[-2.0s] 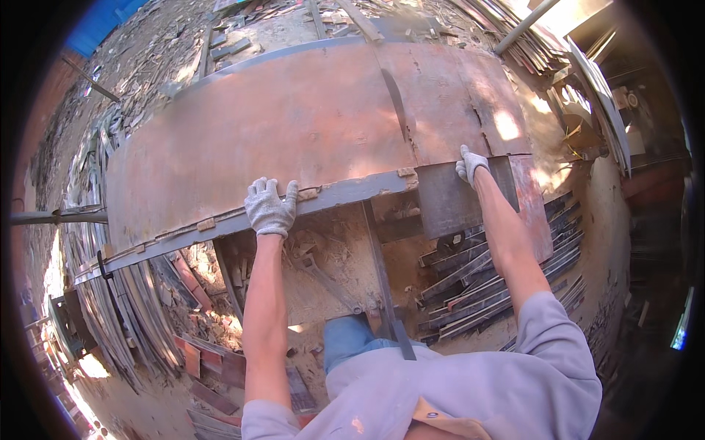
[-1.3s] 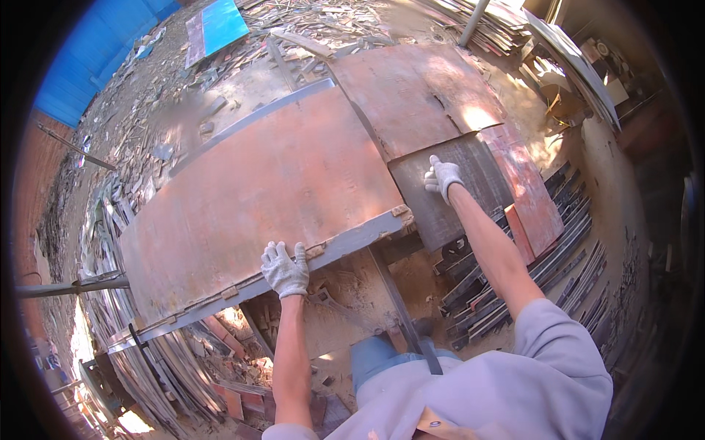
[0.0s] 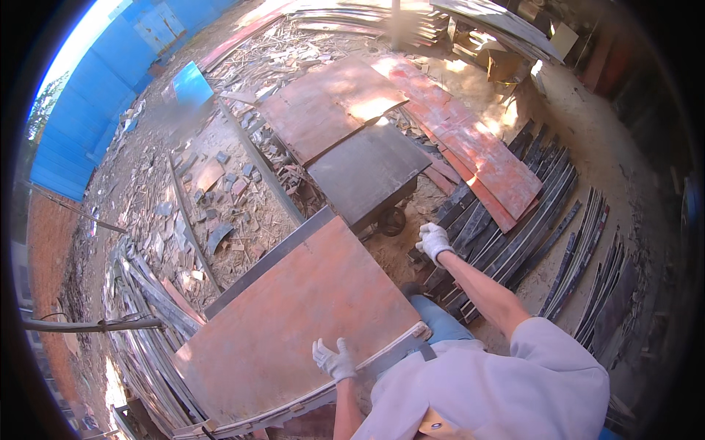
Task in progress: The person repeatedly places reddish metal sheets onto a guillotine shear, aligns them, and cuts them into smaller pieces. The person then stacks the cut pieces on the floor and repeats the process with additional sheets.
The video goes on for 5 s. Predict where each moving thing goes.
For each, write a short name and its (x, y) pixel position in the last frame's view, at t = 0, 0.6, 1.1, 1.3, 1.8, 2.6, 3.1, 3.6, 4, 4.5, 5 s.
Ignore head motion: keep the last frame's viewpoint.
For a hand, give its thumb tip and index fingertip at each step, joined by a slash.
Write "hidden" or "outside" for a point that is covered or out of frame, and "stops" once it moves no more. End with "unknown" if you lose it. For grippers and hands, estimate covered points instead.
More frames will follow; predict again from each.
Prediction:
long reddish sheet: (292, 324) (296, 304) (279, 327) (279, 327) (319, 307) (437, 320) (495, 310) (583, 389) (602, 320) (587, 240) (544, 171)
short reddish sheet with dark stain: (328, 107) (345, 99) (396, 162) (387, 222) (273, 389) (233, 345) (250, 347) (258, 340) stops
dark metal sliding table with fence: (297, 335) (280, 255) (325, 315) stops
left hand: (341, 342)/(318, 341) (360, 324)/(325, 322) (407, 220)/(408, 213) (404, 270)/(404, 266) outside (241, 389)/(237, 381) (269, 384)/(268, 376) (477, 316)/(469, 315) (466, 234)/(461, 238) (437, 182)/(439, 184) (432, 159)/(433, 163)
right hand: (417, 234)/(418, 230) (409, 98)/(406, 103) (486, 186)/(482, 185) (488, 253)/(480, 246) (384, 294)/(395, 285) (621, 262)/(616, 256) (617, 361)/(611, 358) (629, 322)/(621, 319) (636, 288)/(629, 286) (641, 223)/(635, 217) (634, 179)/(630, 173)

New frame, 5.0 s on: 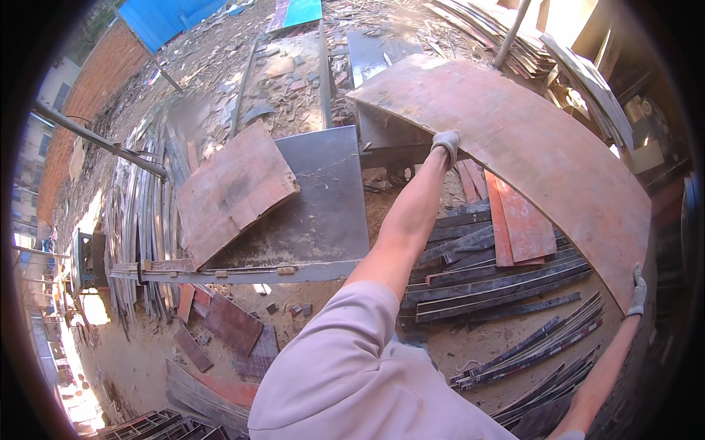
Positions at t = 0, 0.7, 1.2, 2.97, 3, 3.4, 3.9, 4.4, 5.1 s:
long reddish sheet: (534, 148) (538, 176) (522, 241) (533, 273) (532, 271) (564, 222) (552, 180) (509, 225) (512, 337)
left hand: (457, 137)/(458, 143) (423, 134)/(424, 136) (389, 141)/(392, 141) (431, 256)/(424, 238) (427, 250)/(410, 234) (464, 184)/(456, 190) (444, 159)/(443, 163) (412, 155)/(407, 159) (449, 271)/(449, 269)
right hand: (637, 265)/(635, 261) (596, 313)/(589, 315) (527, 367)/(523, 367) (539, 374)/(539, 363) (542, 372)/(542, 361) (596, 316)/(604, 310) (605, 282)/(609, 274) (510, 335)/(518, 331) (475, 417)/(455, 424)

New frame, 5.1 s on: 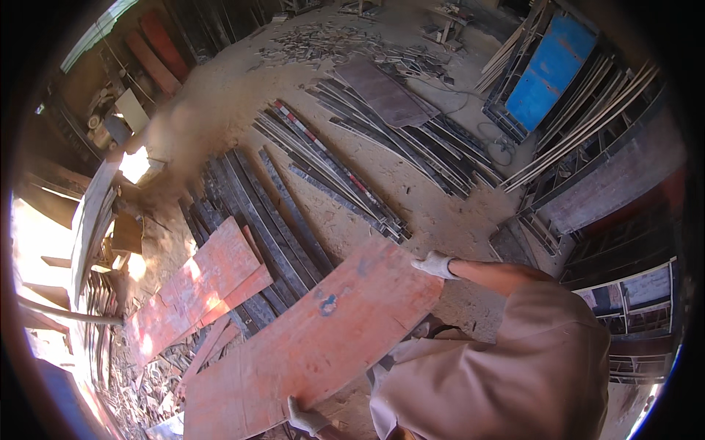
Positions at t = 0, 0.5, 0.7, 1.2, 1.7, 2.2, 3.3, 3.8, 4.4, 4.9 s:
long reddish sheet: (297, 341) (372, 219) (387, 132) hidden hidden hidden hidden hidden hidden hidden
left hand: (290, 398)/(290, 395) (357, 231)/(353, 230) (369, 133)/(363, 129) (349, 328)/(337, 329) (273, 408)/(264, 412) (220, 404)/(210, 420) outside outside outside outside
right hand: (409, 261)/(428, 272) (493, 261)/(496, 277) (488, 231)/(485, 239) (420, 188)/(417, 183) (346, 237)/(346, 235) (278, 254)/(278, 252) outside outside (273, 395)/(261, 386) (273, 390)/(259, 383)

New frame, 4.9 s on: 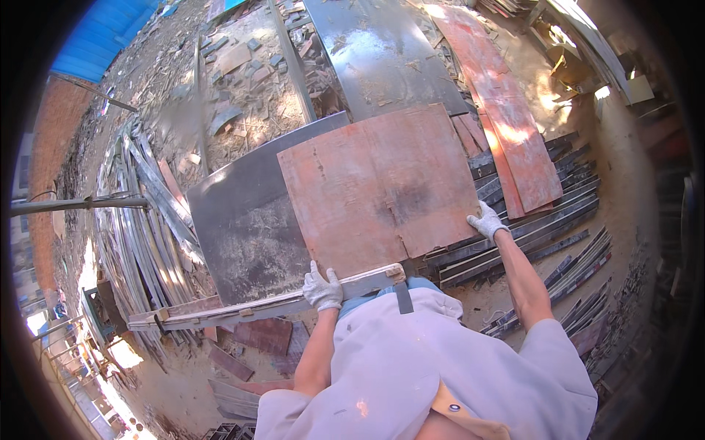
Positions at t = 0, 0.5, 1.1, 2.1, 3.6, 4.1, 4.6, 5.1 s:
short reddish sheet with dark stain: (380, 189) (362, 144) (339, 77) (411, 71) (403, 68) stops
small reddish sheet with white smears: hidden hidden hidden (298, 67) (329, 187) (338, 185) (351, 195) (349, 195)
dark metal sliding table with fence: (264, 214) (254, 178) (241, 119) (245, 96) (273, 218) stops
left hand: (331, 270)/(311, 261) (312, 226)/(297, 220) (282, 139)/(273, 137) (281, 112)/(272, 118) (309, 239)/(289, 245) (321, 246)/(324, 245) (339, 262)/(321, 253) (342, 264)/(320, 255)
right hand: (467, 218)/(473, 202) (455, 174)/(469, 162) (426, 95)/(440, 91) (454, 111)/(468, 106) (358, 242)/(367, 238) (380, 230)/(389, 233) (395, 242)/(407, 237) (395, 242)/(404, 236)

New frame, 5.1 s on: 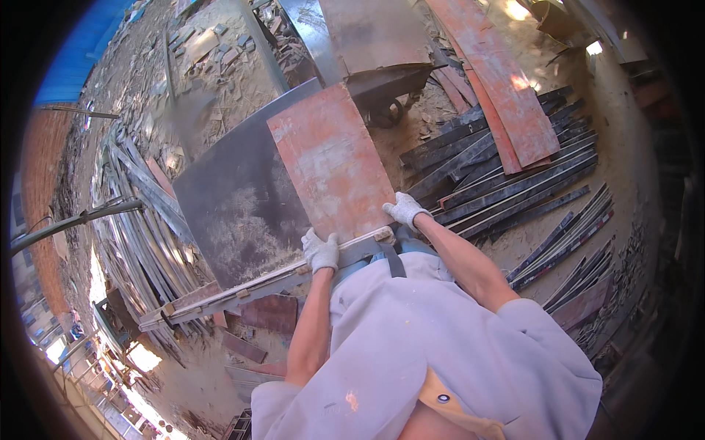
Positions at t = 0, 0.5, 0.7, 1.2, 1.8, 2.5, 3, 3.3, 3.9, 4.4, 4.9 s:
short reddish sheet with dark stain: (372, 33) (372, 33) (372, 33) (372, 33) (372, 33) (372, 33) (372, 33) (372, 33) (372, 33) (368, 28) (350, 36)
small reddish sheet with white smears: (332, 165) (335, 164) (334, 155) (285, 163) (318, 153) (304, 162) (279, 183) (285, 203) (224, 359) (258, 323) (258, 323)
left hand: (333, 237)/(310, 230) (335, 238)/(322, 225) (329, 220)/(309, 216) (296, 222)/(321, 233) (300, 209)/(306, 225) (289, 216)/(289, 225) (265, 198)/(265, 194) (260, 254)/(259, 246) (247, 377)/(257, 363) (273, 279)/(270, 275) (308, 210)/(306, 206)
right hand: (384, 207)/(394, 201) (384, 206)/(395, 200) (381, 196)/(391, 192) (337, 194)/(320, 207) (380, 192)/(380, 194) (342, 187)/(347, 183) (316, 231)/(325, 189) (343, 199)/(356, 202) (414, 134)/(414, 143) (413, 63)/(435, 67) (396, 89)/(401, 99)

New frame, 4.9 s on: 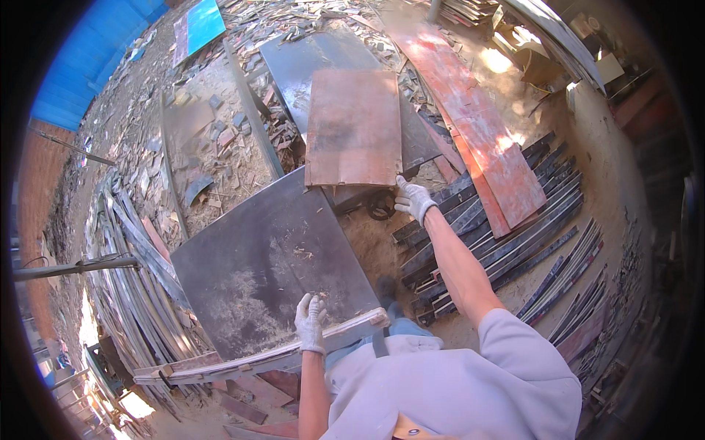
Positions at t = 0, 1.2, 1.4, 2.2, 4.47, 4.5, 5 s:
short reddish sheet with dark stain: (355, 128) (351, 265) (361, 266) (332, 198) (307, 217) (310, 218) (310, 232)
dark metal sliding table with fence: (273, 269) (273, 269) (273, 269) (239, 217) (245, 223) (247, 223) (248, 244)
left hand: (313, 303)/(310, 297) (304, 312)/(285, 309) (334, 312)/(311, 305) (300, 255)/(291, 248) (309, 267)/(292, 260) (309, 267)/(293, 260) (283, 239)/(257, 229)
right hand: (396, 178)/(400, 185) (419, 248)/(423, 222) (430, 251)/(434, 226) (410, 196)/(421, 181) (341, 150)/(353, 145) (347, 190)/(364, 180) (368, 226)/(367, 213)

